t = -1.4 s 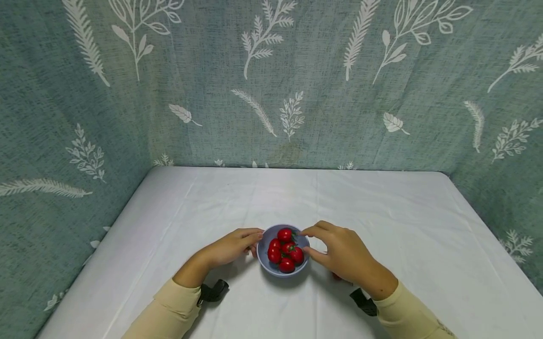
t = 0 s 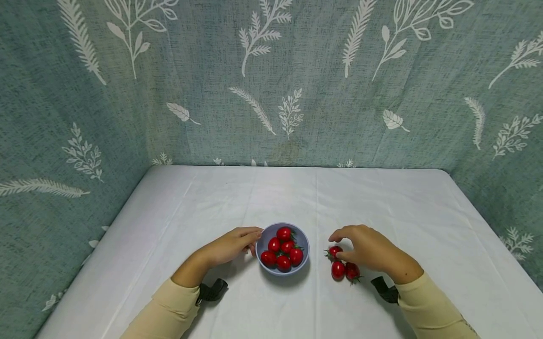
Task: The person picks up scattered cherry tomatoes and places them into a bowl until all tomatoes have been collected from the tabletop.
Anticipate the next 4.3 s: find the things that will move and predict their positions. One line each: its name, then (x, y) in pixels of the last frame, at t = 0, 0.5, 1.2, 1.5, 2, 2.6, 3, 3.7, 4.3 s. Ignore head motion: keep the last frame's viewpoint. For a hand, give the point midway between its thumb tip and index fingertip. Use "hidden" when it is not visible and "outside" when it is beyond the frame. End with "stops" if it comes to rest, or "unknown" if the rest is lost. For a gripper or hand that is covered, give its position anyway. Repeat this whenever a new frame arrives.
red cherry tomato: (335, 252) (334, 250) (333, 250) (333, 250) (332, 244) (329, 239) (324, 240) (300, 244) (288, 245)
right hand: (326, 249) (326, 250) (325, 251) (325, 251) (325, 248) (321, 242) (316, 243) (292, 245) (280, 245)

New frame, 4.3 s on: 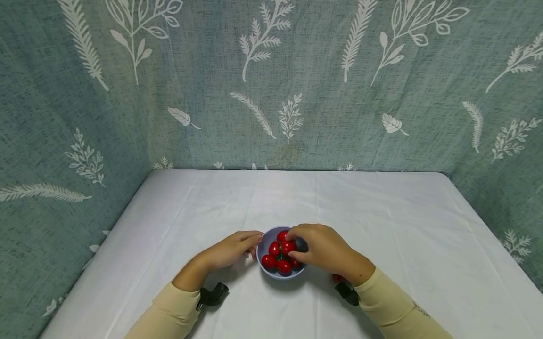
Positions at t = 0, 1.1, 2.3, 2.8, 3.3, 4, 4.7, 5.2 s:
right hand: (281, 248) (278, 252) (311, 255) (331, 265) (341, 273) (340, 274) (339, 272) (337, 266)

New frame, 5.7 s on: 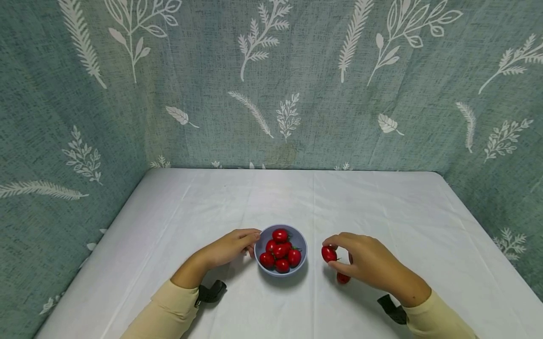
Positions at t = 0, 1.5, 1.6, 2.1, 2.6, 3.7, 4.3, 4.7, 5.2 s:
red cherry tomato: (329, 254) (298, 243) (297, 242) (293, 242) stops
right hand: (319, 256) (288, 243) (287, 242) (282, 242) (281, 242) (297, 240) (314, 248) (324, 256) (330, 268)

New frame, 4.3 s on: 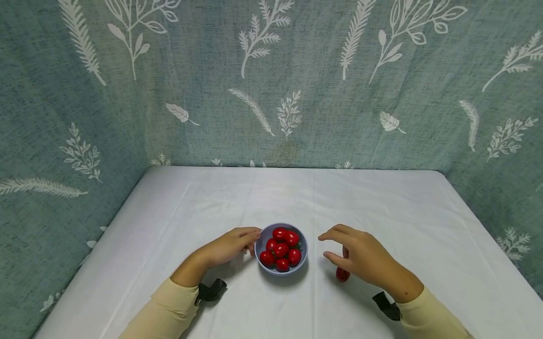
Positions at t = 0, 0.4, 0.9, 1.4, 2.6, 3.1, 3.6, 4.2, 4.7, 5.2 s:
red cherry tomato: (343, 273) (343, 273) (343, 273) (343, 273) (347, 268) (348, 267) (345, 279) (344, 278) (346, 255) (330, 249)
right hand: (314, 247) (324, 255) (330, 267) (331, 273) (336, 269) (338, 269) (336, 280) (335, 279) (337, 258) (322, 253)

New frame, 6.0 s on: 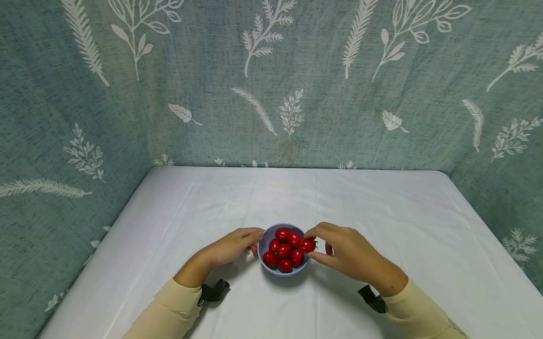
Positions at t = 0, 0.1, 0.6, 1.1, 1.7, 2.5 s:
red cherry tomato: (307, 246) (306, 245) (297, 241) (290, 238) (285, 238) (282, 236)
right hand: (300, 248) (298, 247) (289, 243) (282, 238) (275, 239) (273, 236)

